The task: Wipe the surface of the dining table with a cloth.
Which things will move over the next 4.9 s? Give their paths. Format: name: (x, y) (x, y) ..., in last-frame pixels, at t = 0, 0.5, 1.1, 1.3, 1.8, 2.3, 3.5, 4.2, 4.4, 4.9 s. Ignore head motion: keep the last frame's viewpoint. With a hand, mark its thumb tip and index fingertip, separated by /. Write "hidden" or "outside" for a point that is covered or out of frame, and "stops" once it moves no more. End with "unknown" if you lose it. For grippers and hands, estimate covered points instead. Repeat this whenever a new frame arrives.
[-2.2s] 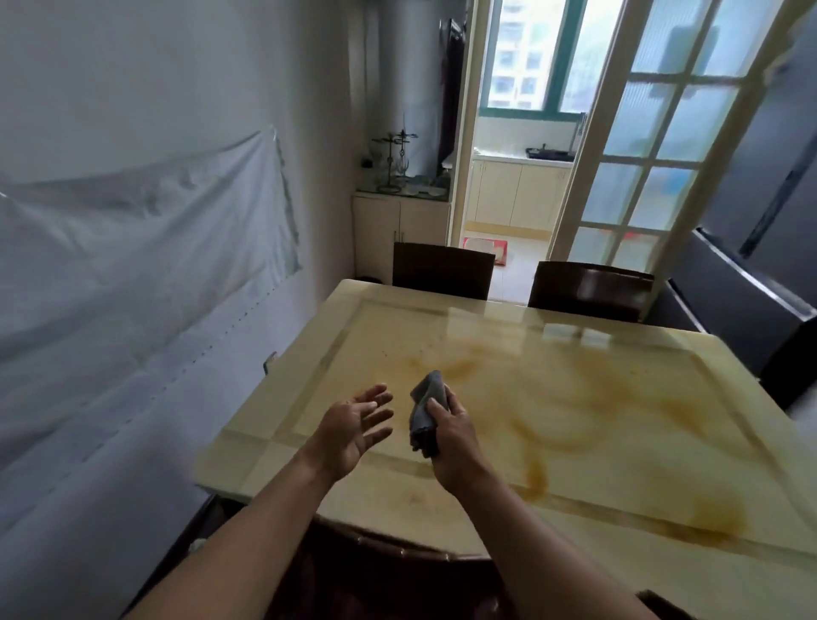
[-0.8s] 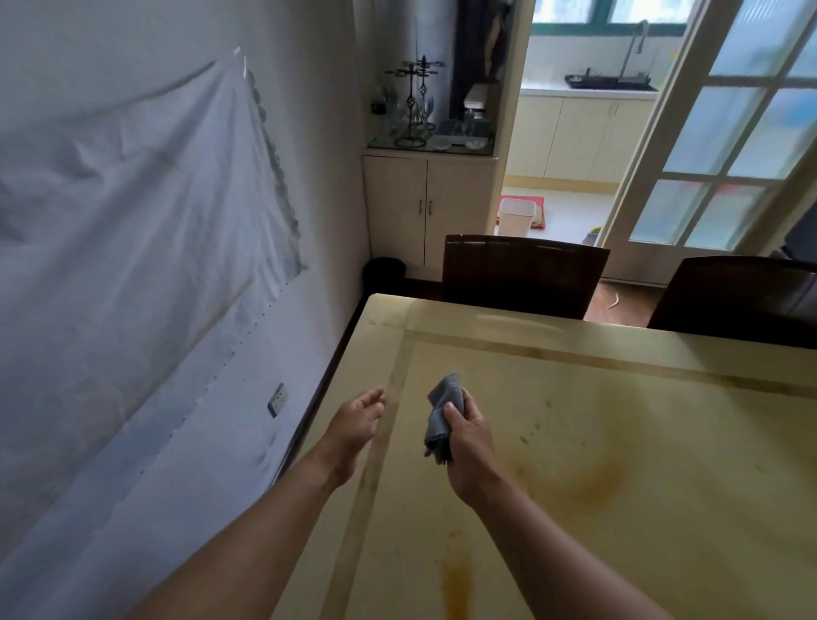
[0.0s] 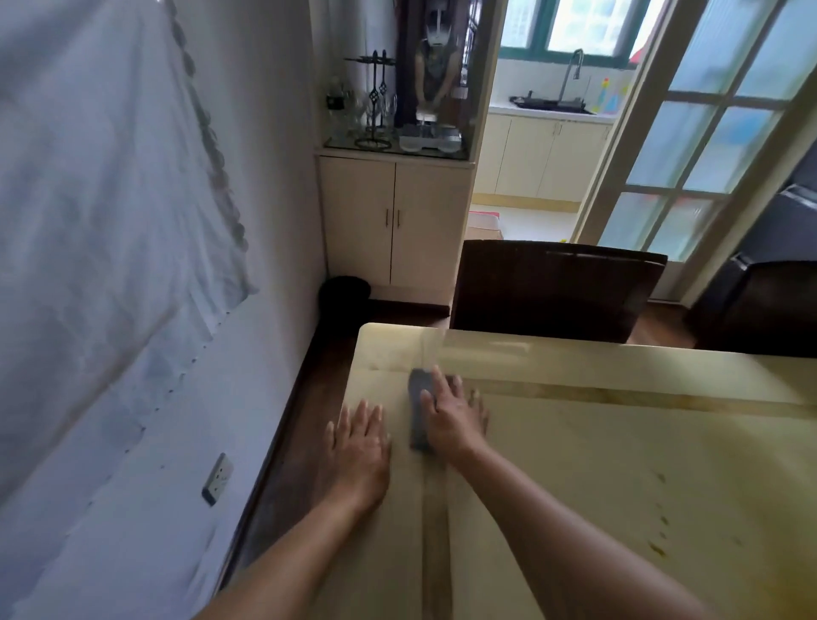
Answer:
small gray-blue cloth: (426, 408) (390, 352) (513, 348) (521, 347) (368, 384) (527, 400) (392, 479) (558, 505) (418, 536) (414, 605)
left hand: (385, 425)/(375, 395) (374, 458)/(376, 427) (383, 434)/(366, 390) (385, 434)/(375, 388) (363, 417)/(348, 383) (377, 457)/(366, 422) (340, 562)/(319, 510) (347, 598)/(318, 542) (340, 616)/(309, 557) outside
right hand: (426, 389)/(434, 361) (378, 372)/(368, 335) (502, 346)/(499, 326) (506, 348)/(510, 328) (344, 403)/(347, 368) (508, 409)/(511, 378) (371, 504)/(368, 454) (533, 519)/(533, 475) (397, 567)/(388, 505) outside/(393, 564)

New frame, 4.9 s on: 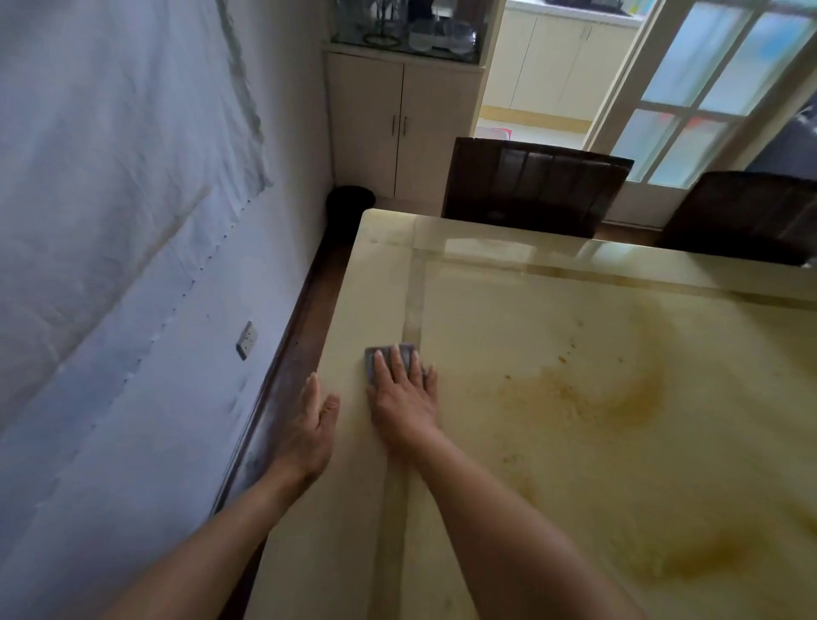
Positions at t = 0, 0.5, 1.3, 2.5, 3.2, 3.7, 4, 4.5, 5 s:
small gray-blue cloth: (392, 367) (539, 396) (332, 449) (328, 549) (558, 580) outside outside outside outside
left hand: (337, 393)/(317, 369) (343, 422)/(316, 390) (308, 466)/(292, 432) (291, 541)/(279, 499) (301, 570)/(287, 526) outside/(263, 576) outside/(265, 600) outside/(274, 609) outside/(375, 593)
right hand: (371, 382)/(380, 347) (515, 405)/(534, 377) (314, 480)/(318, 429) (289, 604)/(285, 527) (534, 601)/(540, 548) outside outside outside outside

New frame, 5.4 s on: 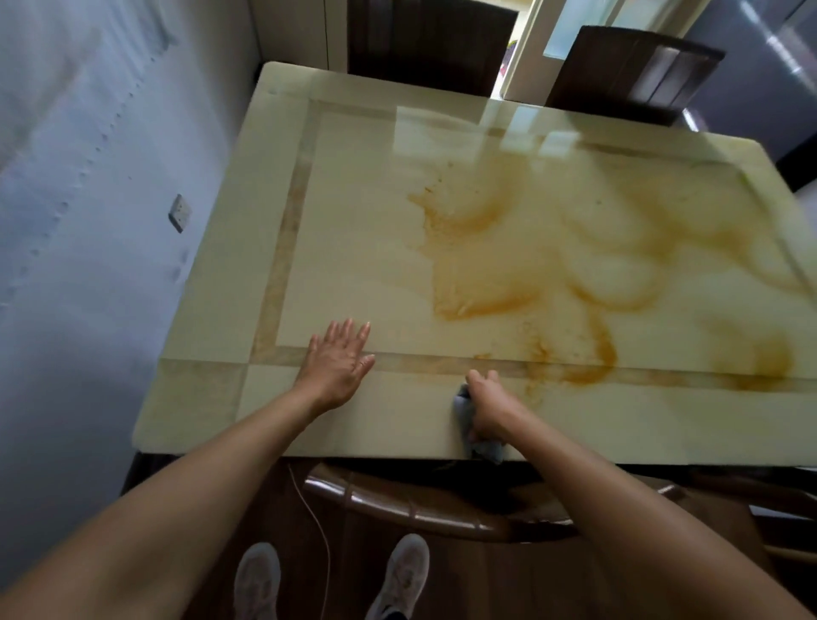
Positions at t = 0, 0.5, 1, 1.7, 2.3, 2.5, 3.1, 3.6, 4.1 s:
small gray-blue cloth: (476, 419) (459, 375) (446, 347) (428, 332) (499, 285) (537, 289) (403, 269) (470, 242) (497, 241)
left hand: (371, 353)/(364, 319) (370, 346)/(368, 320) (367, 346)/(367, 320) (381, 316)/(373, 297) (389, 285)/(386, 258) (389, 286)/(386, 259) (384, 259)/(376, 239) (395, 256)/(389, 232) (400, 252)/(386, 229)
right hand: (468, 438)/(471, 395) (464, 394)/(451, 373) (448, 380)/(440, 356) (425, 357)/(415, 311) (483, 295)/(492, 266) (519, 298)/(531, 273) (374, 297)/(375, 253) (460, 253)/(460, 223) (484, 252)/(489, 226)

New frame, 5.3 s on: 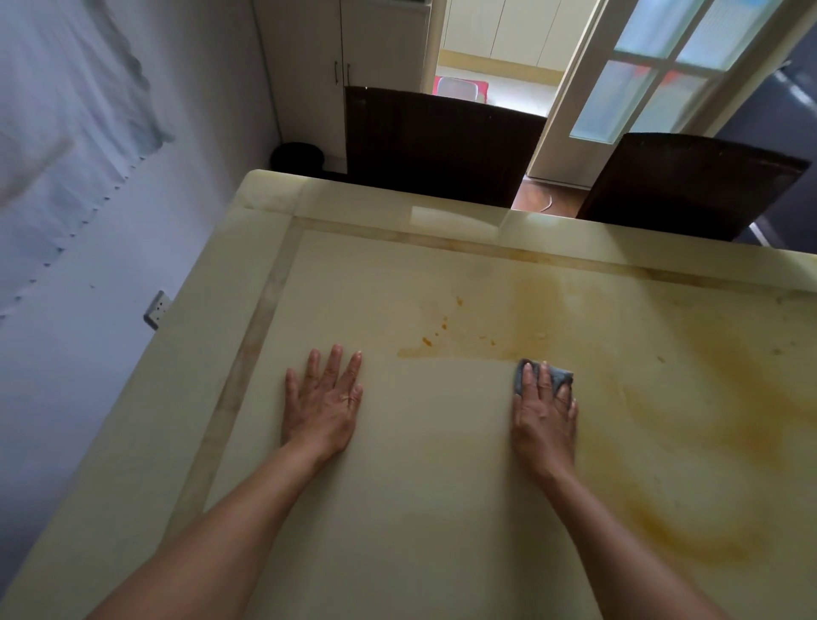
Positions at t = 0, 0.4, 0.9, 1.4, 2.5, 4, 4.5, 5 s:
small gray-blue cloth: (544, 382) (379, 350) (523, 324) (501, 331) (539, 288) (469, 230) (419, 200) (554, 221)
left hand: (356, 382)/(354, 344) (355, 380)/(344, 342) (358, 384)/(337, 342) (368, 338)/(359, 309) (400, 290)/(395, 264) (413, 253)/(396, 230) stops
right hand: (522, 393)/(531, 361) (367, 375)/(358, 335) (509, 337)/(511, 305) (491, 344)/(495, 310) (527, 298)/(533, 270) (458, 242)/(455, 218) (414, 216)/(403, 184) (547, 232)/(541, 207)

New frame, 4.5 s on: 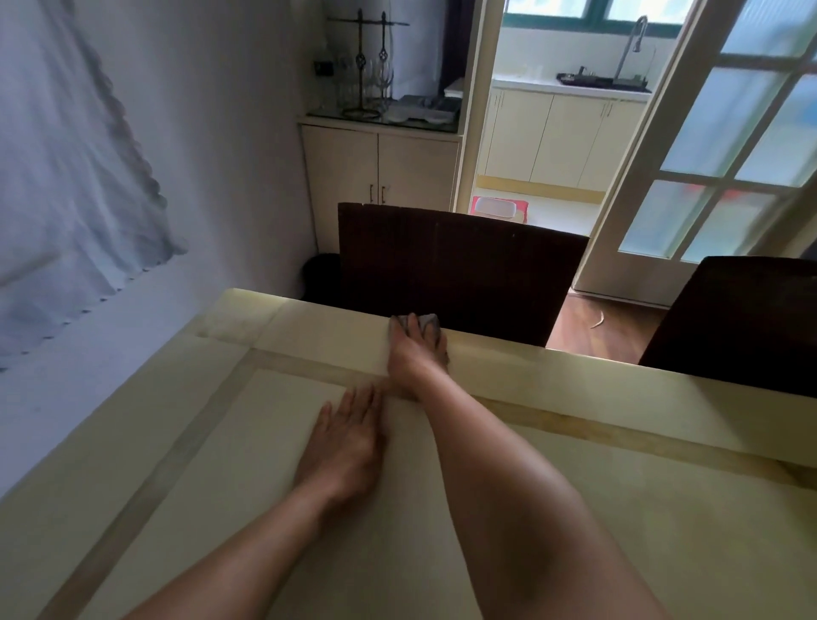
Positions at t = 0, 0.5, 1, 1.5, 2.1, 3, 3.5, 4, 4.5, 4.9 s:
small gray-blue cloth: (416, 332) (610, 369) (673, 398) (541, 437) (797, 510) (801, 615) outside outside outside outside
left hand: (384, 420)/(379, 377) (386, 420)/(380, 380) (395, 422)/(382, 383) (518, 477)/(500, 424) (545, 514)/(526, 459) (541, 616)/(523, 538) outside/(505, 559) outside outside outside
right hand: (407, 354)/(398, 311) (601, 385)/(590, 348) (656, 410)/(642, 378) (518, 469)/(511, 416) (770, 526)/(754, 473) outside/(761, 564) outside/(635, 589) outside outside outside

